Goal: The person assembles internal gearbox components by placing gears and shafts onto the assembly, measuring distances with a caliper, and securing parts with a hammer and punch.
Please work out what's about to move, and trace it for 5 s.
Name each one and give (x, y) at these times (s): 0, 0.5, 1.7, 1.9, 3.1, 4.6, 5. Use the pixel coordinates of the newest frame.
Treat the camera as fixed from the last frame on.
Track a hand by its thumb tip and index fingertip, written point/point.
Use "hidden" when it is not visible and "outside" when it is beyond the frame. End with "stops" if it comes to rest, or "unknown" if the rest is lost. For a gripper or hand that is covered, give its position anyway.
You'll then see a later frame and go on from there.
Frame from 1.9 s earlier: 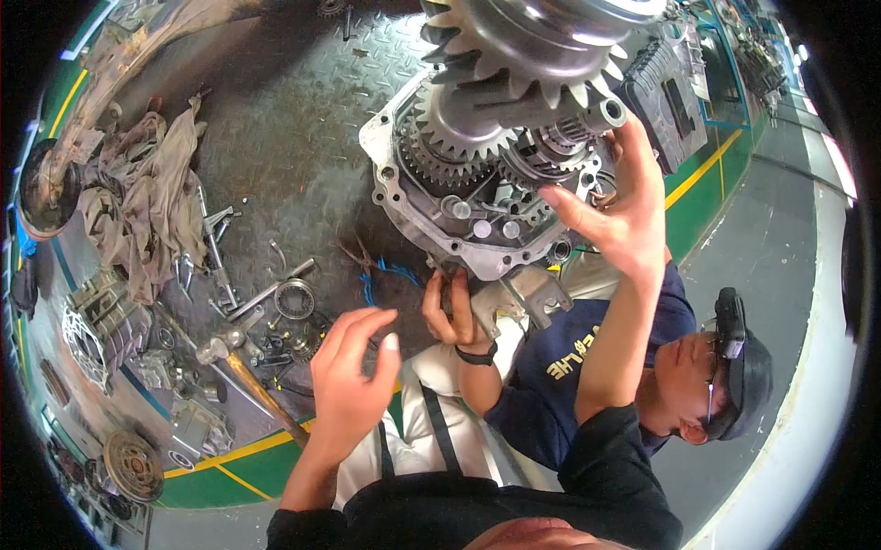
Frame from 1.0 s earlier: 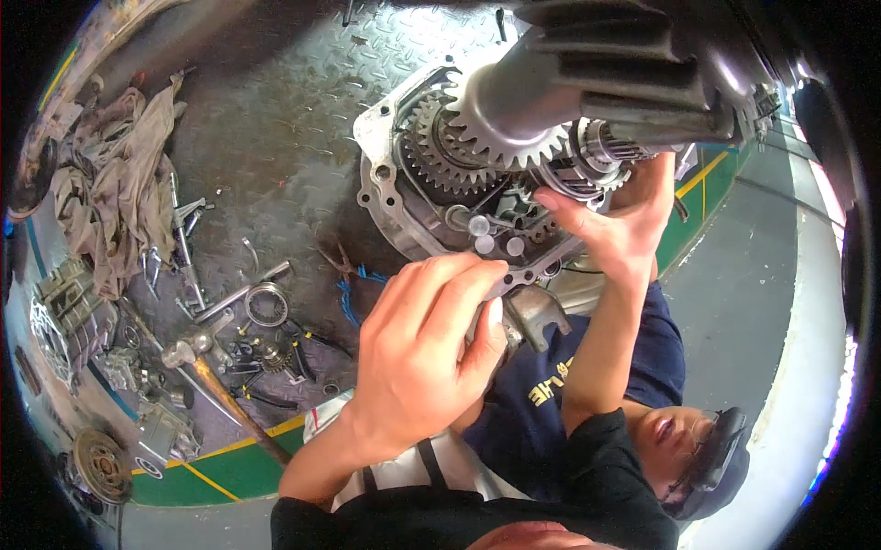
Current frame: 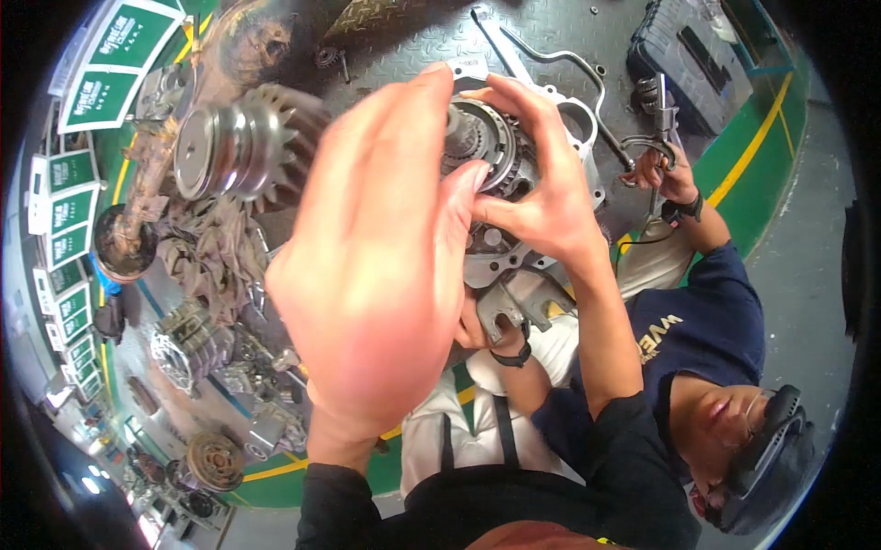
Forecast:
steel synchronizer gear with sleeve ring: (485, 146) (469, 149) (446, 147) (457, 147) (452, 148) (477, 147) (491, 133)
left hand: (456, 165)/(438, 86) (424, 143)/(426, 97) (420, 208)/(397, 111) (415, 241)/(390, 155) (455, 249)/(397, 171) (498, 251)/(423, 153) (510, 253)/(430, 154)
right hand: (456, 203)/(491, 80) (459, 198)/(480, 70) (451, 188)/(450, 95) (451, 184)/(456, 95) (505, 178)/(474, 86) (501, 166)/(496, 76) (540, 132)/(543, 60)

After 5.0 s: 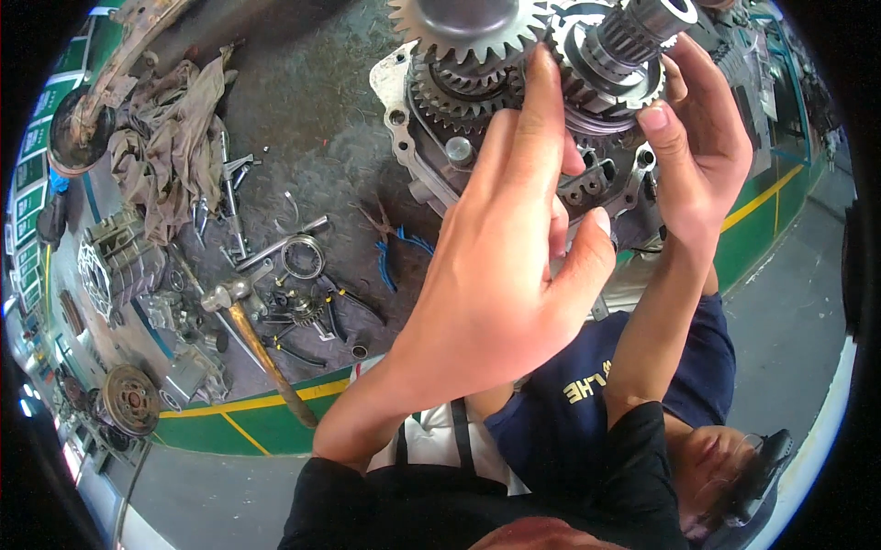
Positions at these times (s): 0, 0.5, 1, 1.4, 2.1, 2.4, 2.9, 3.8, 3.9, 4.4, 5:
steel synchronizer gear with sleeve ring: (606, 78) (609, 75) (608, 72) (615, 71) (612, 71) (610, 70) (602, 73) (592, 75) (590, 74) (586, 78) (585, 80)
left hand: (585, 231)/(530, 64) (592, 231)/(524, 68) (590, 230)/(524, 68) (598, 242)/(521, 71) (598, 236)/(521, 65) (587, 228)/(516, 52) (590, 225)/(512, 53) (578, 231)/(503, 71) (578, 234)/(510, 79) (566, 218)/(512, 54) (561, 203)/(517, 45)
right hand: (648, 106)/(671, 40) (645, 114)/(678, 38) (581, 140)/(671, 36) (582, 136)/(669, 20) (585, 140)/(656, 9) (581, 161)/outside (558, 139)/outside (553, 132)/(660, 4) (553, 132)/(662, 3) (551, 138)/(624, 19) (560, 136)/(623, 21)

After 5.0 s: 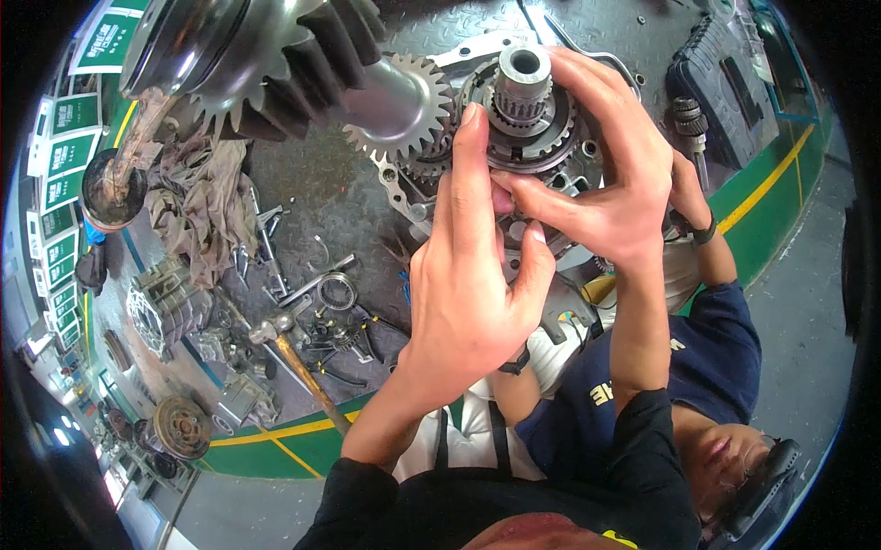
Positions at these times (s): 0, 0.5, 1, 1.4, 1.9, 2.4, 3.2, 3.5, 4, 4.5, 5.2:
long flat screwdriver with dark handle: (267, 349) (267, 349) (267, 349) (267, 349) (267, 349) (267, 349) (267, 349) (267, 349) (267, 349) (288, 329) (225, 446)
left hand: (527, 231)/(455, 111) (518, 236)/(450, 119) (509, 233)/(463, 123) (513, 233)/(455, 126) (503, 236)/(447, 126) (513, 240)/(450, 123) (370, 361)/(325, 310) (343, 384)/(301, 342) (313, 390)/(287, 365) (316, 359)/(309, 361) (218, 469)/(227, 466)
right hand: (515, 174)/(542, 57) (514, 170)/(537, 61) (514, 174)/(540, 74) (511, 172)/(531, 77) (520, 175)/(541, 66) (519, 171)/(548, 55) (507, 163)/(554, 64) (513, 155)/(557, 72) (461, 363)/(465, 347) (311, 386)/(312, 367) (270, 381)/(250, 366)

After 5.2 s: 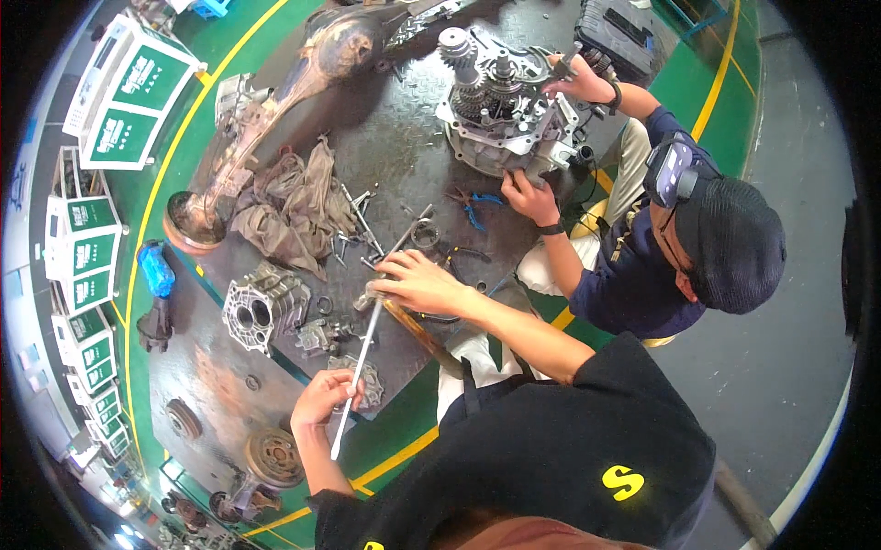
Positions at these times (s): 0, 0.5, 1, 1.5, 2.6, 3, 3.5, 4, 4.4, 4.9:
long flat screwdriver with dark handle: (358, 371) (456, 251) (448, 242) (446, 262) (426, 261) (424, 258) (426, 253) stops
left hand: (356, 388)/(362, 390) (380, 265)/(382, 271) (393, 228)/(387, 222) stops
right hand: (393, 300)/(378, 285) (508, 305)/(513, 296) (488, 309)/(493, 303) (486, 316)/(491, 309) (465, 312)/(469, 307) (462, 310)/(465, 306) (462, 307)/(466, 304) (460, 306)/(464, 303) (461, 303)/(466, 300) (463, 300)/(468, 296)

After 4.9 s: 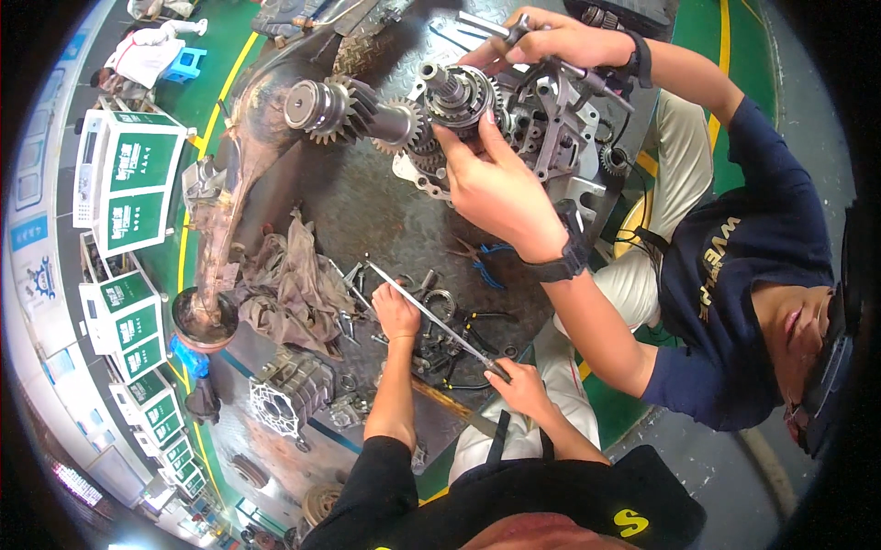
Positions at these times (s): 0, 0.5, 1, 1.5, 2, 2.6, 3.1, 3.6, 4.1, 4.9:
long flat screwdriver with dark handle: (436, 320) (457, 319) (452, 316) (447, 308) (457, 294) (433, 246) stops
metal shift fork on a rod: (530, 48) (530, 48) (530, 48) (530, 48) (530, 48) (530, 48) (607, 264) (609, 82) (532, 93) hidden
left hand: (405, 293)/(400, 282) (404, 294)/(397, 281) (402, 296)/(394, 281) (398, 293)/(389, 281) (396, 299)/(389, 287) (412, 374)/(404, 361) (453, 124)/(458, 37) (468, 125)/(464, 78) (455, 123)/(443, 62) (453, 115)/(432, 60)
right hand: (489, 373)/(495, 365) (510, 372)/(515, 364) (503, 370)/(510, 362) (494, 359)/(498, 348) (506, 337)/(516, 333) (578, 325)/(578, 307) (616, 267)/(609, 247) (628, 105)/(618, 79) (556, 81)/(544, 65) (521, 68)/(506, 54)

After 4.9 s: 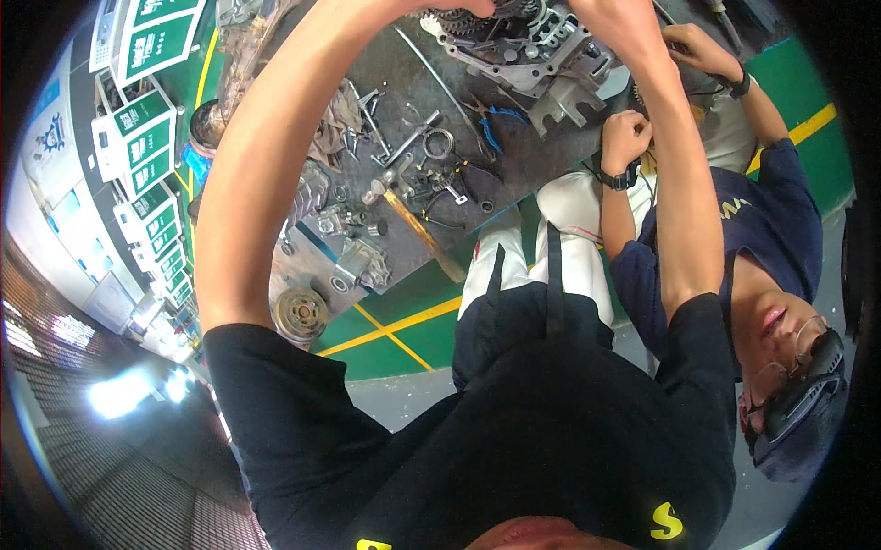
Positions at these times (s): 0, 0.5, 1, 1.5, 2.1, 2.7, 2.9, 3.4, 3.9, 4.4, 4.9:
steel synchronizer gear with sleeve ring: hidden hidden hidden hidden (517, 7) (510, 2) (505, 4) (504, 9) outside outside outside
metal shift fork on a rod: hidden hidden hidden (569, 3) (560, 3) outside outside (547, 2) outside outside outside
left hand: outside (485, 7)/outside (484, 9)/outside (485, 8)/outside (485, 6)/outside (481, 4)/outside (469, 7)/outside (460, 6)/outside outside outside outside
right hand: outside outside outside outside outside outside (552, 3)/outside (551, 5)/outside (555, 9)/outside (549, 15)/outside outside

